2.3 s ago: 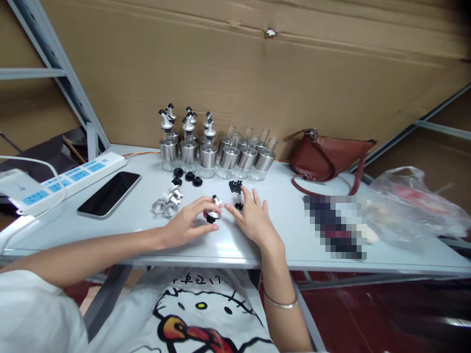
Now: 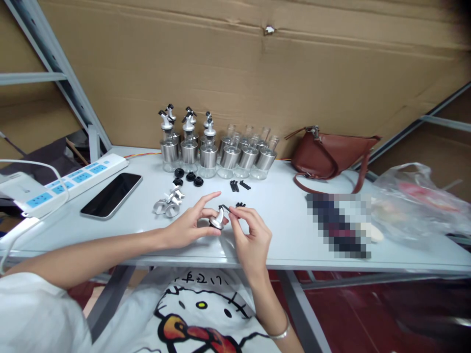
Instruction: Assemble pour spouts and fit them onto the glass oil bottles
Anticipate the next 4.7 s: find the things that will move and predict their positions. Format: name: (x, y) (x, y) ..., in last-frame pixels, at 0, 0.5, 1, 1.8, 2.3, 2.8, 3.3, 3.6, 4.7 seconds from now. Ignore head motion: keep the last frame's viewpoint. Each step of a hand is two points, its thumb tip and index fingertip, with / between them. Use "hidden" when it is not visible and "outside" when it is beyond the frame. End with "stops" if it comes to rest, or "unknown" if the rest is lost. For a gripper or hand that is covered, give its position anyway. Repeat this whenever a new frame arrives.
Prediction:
silver pour spout: (218, 220) (217, 218) (215, 216) (215, 210) (235, 207) (237, 206) (255, 211) (260, 206) (234, 179)
black spout lever: (224, 207) (223, 207) (221, 208) (218, 201) (239, 196) (242, 195) (264, 197) (272, 190) (240, 162)
glass oil bottle with steel sleeve: (228, 158) (228, 158) (228, 158) (228, 158) (228, 158) (229, 157) (224, 156) (217, 224) (220, 225)
left hand: (220, 232)/(221, 193) (219, 231)/(225, 201) (216, 228)/(220, 203) (217, 220)/(210, 216) (216, 212)/(230, 203) (238, 142)/(238, 135) (225, 126)/(213, 110) (226, 195)/(208, 181) (229, 210)/(227, 189)
right hand: (234, 215)/(228, 212) (230, 216)/(224, 212) (217, 223)/(223, 225) (217, 222)/(222, 206) (233, 217)/(236, 205) (234, 216)/(230, 211) (252, 221)/(249, 211) (251, 223)/(262, 201) (232, 203)/(225, 181)

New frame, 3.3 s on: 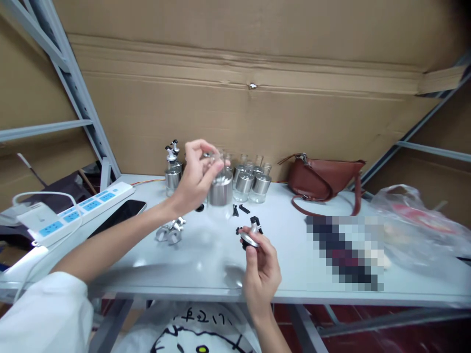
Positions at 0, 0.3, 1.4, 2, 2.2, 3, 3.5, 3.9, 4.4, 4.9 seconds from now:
silver pour spout: (249, 237) (252, 232) (227, 209) (225, 217) (225, 218) (230, 156) (229, 160) (232, 161) stops
black spout lever: (257, 224) (261, 217) (230, 196) (225, 207) (225, 210) (231, 148) (230, 153) (233, 155) stops
glass oil bottle with steel sleeve: (221, 186) (216, 251) (219, 251) (218, 255) (219, 258) (226, 183) stops
left hand: (220, 163)/(210, 152) (223, 222)/(207, 209) (226, 236)/(223, 216) (224, 240)/(216, 230) (224, 240)/(216, 238) (232, 167)/(224, 160) (231, 169)/(226, 161) (230, 175)/(231, 166) (180, 207)/(187, 211) (173, 217)/(180, 222)
right hand: (250, 247)/(247, 237) (248, 249)/(257, 227) (229, 229)/(221, 210) (231, 233)/(217, 226) (231, 235)/(217, 229) (271, 238)/(263, 227) (261, 238)/(250, 229) (258, 238)/(247, 232) (255, 242)/(244, 236) (249, 241)/(240, 237)

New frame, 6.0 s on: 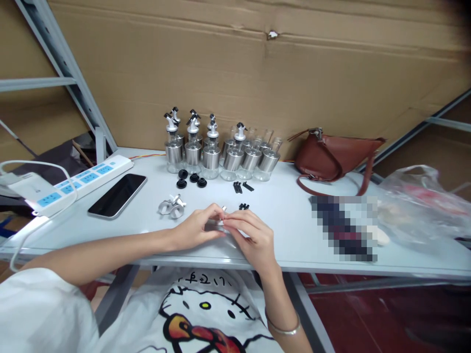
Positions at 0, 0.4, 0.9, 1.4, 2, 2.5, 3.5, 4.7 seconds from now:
silver pour spout: (222, 220) (222, 218) (221, 210) (221, 209) (224, 212) (226, 217) (227, 220) (227, 221)
left hand: (226, 235)/(222, 222) (225, 231)/(231, 216) (220, 223)/(228, 215) (222, 223)/(228, 214) (223, 226)/(222, 212) (224, 233)/(220, 220) (226, 237)/(221, 222) (223, 234)/(227, 223)
right hand: (227, 225)/(220, 227) (228, 223)/(225, 227) (250, 213)/(244, 207) (247, 220)/(241, 222) (240, 214)/(238, 212) (241, 214)/(235, 209) (242, 217)/(239, 212) (243, 213)/(237, 215)

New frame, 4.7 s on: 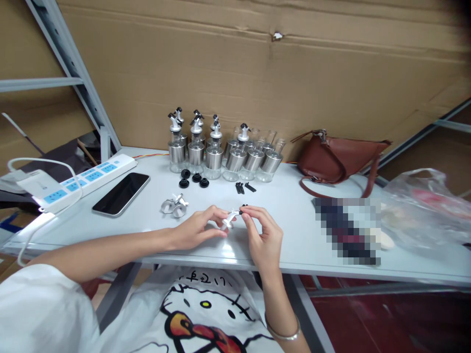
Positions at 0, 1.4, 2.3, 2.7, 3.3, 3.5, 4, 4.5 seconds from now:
small black nozzle tip: (241, 212) (234, 207) (246, 219) (245, 223) (239, 225) (242, 223) stops
black round rubber stopper: (185, 174) (185, 174) (185, 174) (207, 187) (217, 204) (221, 207) stops
left hand: (225, 234)/(229, 223) (222, 239)/(233, 225) (187, 172)/(187, 178) (202, 190)/(206, 189) (214, 210)/(216, 201) (216, 213)/(222, 204) (215, 210)/(220, 202) (212, 210)/(220, 199)
right hand: (245, 214)/(239, 215) (235, 218)/(231, 208) (239, 219)/(238, 217) (239, 220)/(240, 220) (235, 225)/(229, 221) (238, 222)/(231, 217) stops

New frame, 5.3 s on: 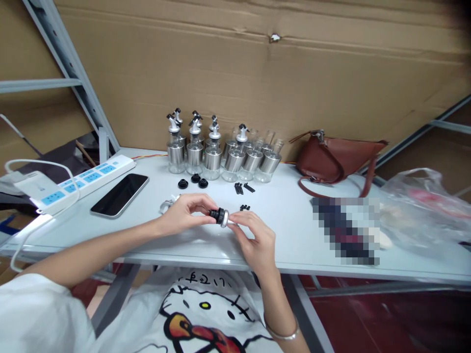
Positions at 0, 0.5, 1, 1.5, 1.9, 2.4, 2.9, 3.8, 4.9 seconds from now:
silver pour spout: (226, 219) (224, 223) (222, 226) (217, 227) (217, 227) (223, 223) (217, 229) (217, 235) (216, 244)
small black nozzle tip: hidden hidden hidden hidden hidden hidden (217, 241) (212, 249) (212, 263)
black round rubber stopper: (219, 216) (217, 222) (215, 226) (212, 224) (212, 224) (221, 218) (216, 217) (221, 224) (217, 233)
left hand: (216, 222)/(216, 213) (217, 227)/(217, 224) (217, 230)/(216, 229) (216, 230)/(208, 223) (216, 231)/(208, 227) (219, 231)/(221, 211) (219, 230)/(215, 215) (216, 239)/(221, 221) (212, 247)/(215, 237)
right hand: (232, 223)/(226, 223) (228, 225)/(226, 228) (227, 227)/(224, 233) (224, 230)/(215, 238) (220, 224)/(221, 235) (230, 215)/(226, 220) (220, 230)/(219, 217) (218, 235)/(218, 224) (218, 247)/(215, 243)

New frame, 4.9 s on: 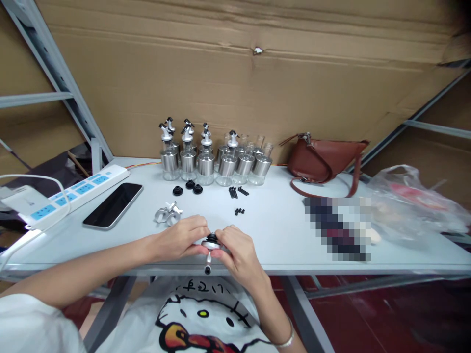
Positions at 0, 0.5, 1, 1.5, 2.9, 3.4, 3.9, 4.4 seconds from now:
silver pour spout: (210, 250) (213, 232) (215, 228) (211, 219) (215, 225) (214, 223) (214, 223) (212, 227)
small black nozzle tip: (208, 270) (212, 241) (224, 220) (217, 208) (217, 213) (216, 211) (216, 211) (213, 214)
black round rubber stopper: (211, 238) (213, 221) (207, 227) (202, 225) hidden hidden hidden hidden
black spout lever: (235, 192) (235, 192) (235, 192) (235, 192) (222, 213) (221, 214) (221, 213) (218, 217)
left hand: (206, 253)/(210, 243) (210, 232)/(213, 218) (215, 239)/(221, 225) (213, 228)/(210, 231) (216, 236)/(216, 206) (216, 231)/(219, 209) (216, 236)/(218, 210) (211, 237)/(213, 213)
right hand: (213, 252)/(210, 249) (218, 230)/(210, 221) (225, 222)/(221, 241) (231, 212)/(230, 198) (230, 221)/(224, 221) (224, 223)/(222, 219) (226, 222)/(221, 222) (219, 228)/(212, 226)

